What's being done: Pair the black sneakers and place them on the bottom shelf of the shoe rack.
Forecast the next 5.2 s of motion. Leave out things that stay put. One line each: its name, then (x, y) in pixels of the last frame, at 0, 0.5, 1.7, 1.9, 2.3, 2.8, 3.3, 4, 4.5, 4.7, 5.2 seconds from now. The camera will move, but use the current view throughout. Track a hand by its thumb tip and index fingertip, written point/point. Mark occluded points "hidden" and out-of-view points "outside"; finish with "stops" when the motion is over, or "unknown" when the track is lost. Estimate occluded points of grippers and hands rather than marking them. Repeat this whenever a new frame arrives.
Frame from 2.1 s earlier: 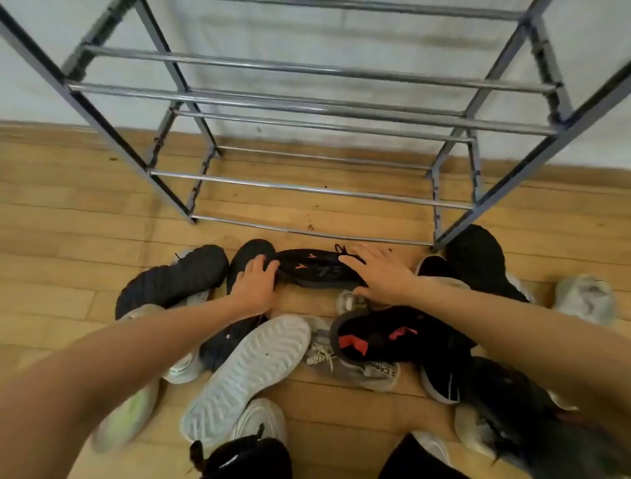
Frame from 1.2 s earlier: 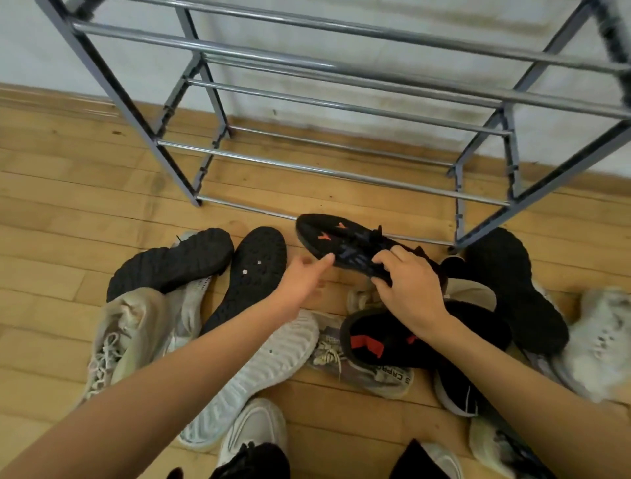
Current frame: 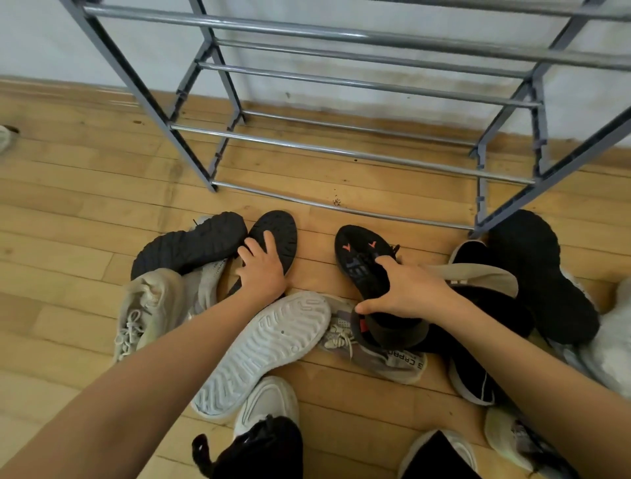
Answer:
black sneaker with orange toe marks: (377, 281) (383, 281) (409, 245) (411, 244) (401, 237) stops
black sneaker with green stripes: (266, 259) (292, 240) (313, 265) (309, 260) (318, 255) (313, 238) (305, 245) (300, 249) (295, 246) stops
black sneaker with gray pattern: (189, 246) (189, 246) (189, 246) (189, 246) (189, 246) (189, 246) (185, 247) (259, 209) (301, 237) (280, 254) (267, 264)
left hand: (284, 272)/(263, 230) (309, 261)/(298, 206) (294, 254)/(297, 236) (290, 254)/(293, 236) (295, 251)/(298, 235) (297, 236)/(298, 217) (228, 256)/(213, 211) (276, 237)/(264, 183) (291, 251)/(305, 224) (288, 235)/(256, 230) (257, 279)/(236, 250)
right hand: (351, 308)/(375, 255) (361, 300)/(380, 249) (420, 279)/(410, 262) (428, 279)/(416, 265) (397, 252)/(396, 244) (329, 265)/(342, 224) (323, 279)/(318, 234) (320, 238)/(320, 227) (323, 238)/(321, 237) (293, 261)/(289, 239) (324, 273)/(329, 253)

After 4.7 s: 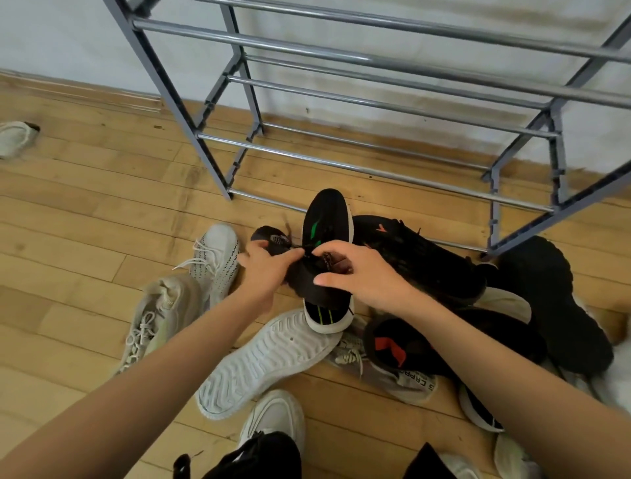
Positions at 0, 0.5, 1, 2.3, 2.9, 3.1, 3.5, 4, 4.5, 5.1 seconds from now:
black sneaker with gray pattern: (299, 267) (282, 275) (299, 259) (367, 243) stops
white sneaker with heel label: (266, 361) (266, 361) (266, 361) (270, 350) (234, 291) (248, 283) (291, 274) (321, 278) (299, 285) (301, 285)
beige sneaker with lime stripe: (158, 326) (158, 326) (158, 326) (158, 326) (158, 326) (158, 326) (158, 326) (158, 326) (141, 342) (264, 259)
left hand: (306, 248)/(273, 241) (272, 289)/(252, 259) (289, 277)/(274, 241) (289, 373)/(282, 295) (229, 286)/(245, 269) (235, 268)/(254, 257) (272, 254)/(288, 248) (236, 316)/(236, 289) (189, 317)/(159, 299) (275, 297)/(302, 295)
right hand: (312, 275)/(308, 252) (340, 288)/(344, 268) (351, 271)/(348, 263) (328, 313)/(328, 299) (350, 309)/(348, 306) (333, 304)/(337, 307) (303, 303)/(314, 272) (341, 282)/(344, 261) (309, 295)/(319, 273) (335, 268)/(325, 268)

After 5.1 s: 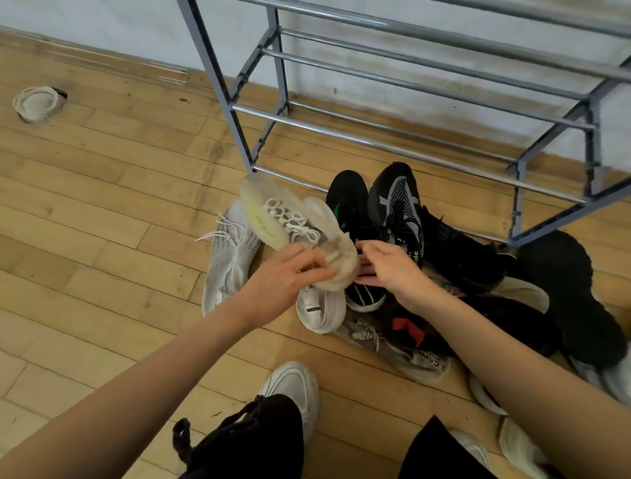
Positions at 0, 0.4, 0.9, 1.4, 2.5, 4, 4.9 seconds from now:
black sneaker with gray pattern: (570, 296) (570, 296) (570, 296) (571, 290) (576, 312) (503, 255) (477, 238)
beige sneaker with lime stripe: (298, 229) (407, 233) (496, 255) (506, 259) (477, 256) (462, 254) (462, 254)
left hand: (301, 270)/(326, 270) (384, 281)/(394, 288) (457, 300)/(455, 288) (485, 300)/(472, 292) (501, 308)/(479, 289) (395, 264)/(374, 261) (365, 248)/(361, 243)
right hand: (359, 246)/(348, 246) (421, 264)/(414, 259) (487, 291)/(475, 286) (557, 310)/(595, 295) (559, 320)/(584, 305) (531, 284)/(516, 266) (484, 260)/(490, 238)

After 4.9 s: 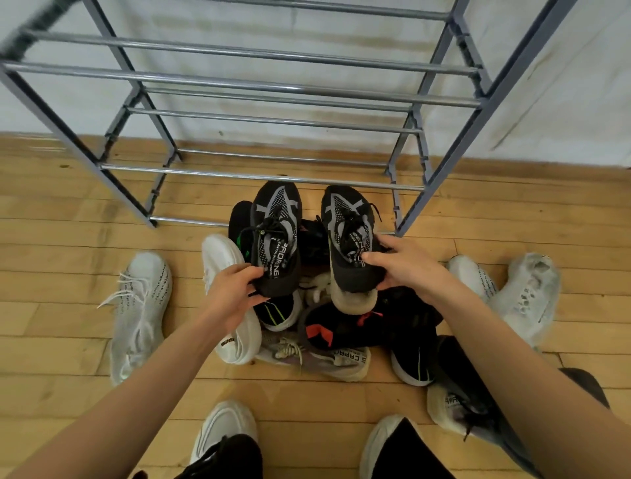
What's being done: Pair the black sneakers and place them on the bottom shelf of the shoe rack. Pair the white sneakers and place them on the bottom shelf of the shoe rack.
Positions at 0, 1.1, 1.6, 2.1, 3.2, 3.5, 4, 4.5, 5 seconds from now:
black sneaker with gray pattern: (276, 237) (185, 185) stops
black sneaker with gray pattern: (351, 237) (218, 174) (223, 176) (222, 176) (238, 184) stops
white sneaker with heel label: (230, 296) (230, 296) (230, 296) (230, 296) (226, 300) (228, 299) (289, 258) (358, 274) (430, 282)
left hand: (263, 270)/(262, 266) (160, 205)/(159, 201) (162, 210)/(161, 197) (223, 216)/(205, 196) (240, 279)/(211, 260) (250, 305)/(203, 291) (315, 281)/(272, 244) (351, 289)/(340, 254) (417, 302)/(410, 282)
right hand: (359, 254)/(366, 235) (220, 200)/(219, 204) (224, 196)/(231, 195) (248, 212)/(243, 202) (282, 245)/(278, 225) (322, 270)/(336, 241) (322, 244)/(327, 235) (377, 268)/(374, 269) (449, 282)/(438, 277)

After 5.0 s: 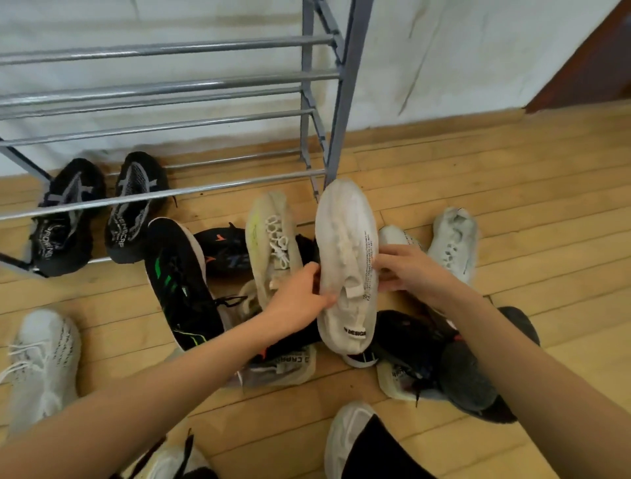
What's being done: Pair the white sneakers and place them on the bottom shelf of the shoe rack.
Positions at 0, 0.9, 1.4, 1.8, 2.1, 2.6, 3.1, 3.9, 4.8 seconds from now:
white sneaker with heel label: (347, 267) (374, 279) (375, 279) (369, 290) (369, 290) (369, 290) (369, 290) (364, 284) (294, 256)
white sneaker with heel label: (452, 252) (442, 258) (436, 228) (424, 229) (386, 244) (309, 268) (269, 285) (263, 275) (228, 244)
left hand: (340, 291)/(332, 271) (352, 298)/(364, 268) (363, 292)/(374, 280) (360, 235)/(363, 199) (349, 238)/(358, 212) (290, 294)/(286, 278) (249, 302)/(244, 308) (250, 304)/(240, 286) (213, 262)/(211, 253)
right hand: (368, 261)/(358, 258) (456, 285)/(457, 284) (455, 242)/(460, 242) (460, 194)/(442, 188) (417, 201)/(393, 196) (326, 231)/(353, 204) (289, 260)/(296, 220) (367, 311)/(370, 290) (336, 257)/(319, 246)

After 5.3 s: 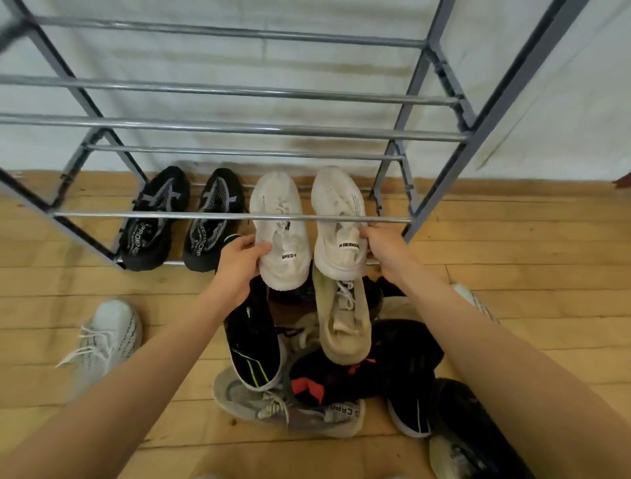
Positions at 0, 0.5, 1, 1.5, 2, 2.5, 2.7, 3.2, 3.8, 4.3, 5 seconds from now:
white sneaker with heel label: (339, 223) (333, 200) (328, 200) (325, 222) (325, 222) (325, 232) (327, 229) (328, 207) (332, 205) (332, 205) (329, 216)
white sneaker with heel label: (280, 230) (292, 213) (291, 218) (291, 218) (291, 218) (289, 221) (289, 220) (289, 214) stops
beige sneaker with lime stripe: (342, 306) (342, 306) (342, 306) (344, 306) (333, 328) (328, 324) (328, 324) (328, 324) (328, 324) (328, 325) (316, 343)
left hand: (269, 244)/(268, 236) (283, 220)/(289, 221) (294, 284)/(288, 272) (297, 291)/(302, 283) (283, 286)/(287, 278) (288, 256)/(279, 250) (285, 256)/(279, 249) (284, 250)/(281, 242) (298, 256)/(273, 244) (305, 293)/(307, 286) (293, 289)/(279, 284)
right hand: (357, 230)/(351, 230) (356, 207)/(351, 206) (332, 241)/(354, 232) (332, 285)/(353, 267) (326, 280)/(350, 272) (329, 244)/(338, 253) (335, 240)/(340, 244) (346, 224)/(344, 225) (352, 223)/(349, 221) (354, 217)/(342, 214) (346, 240)/(342, 228)

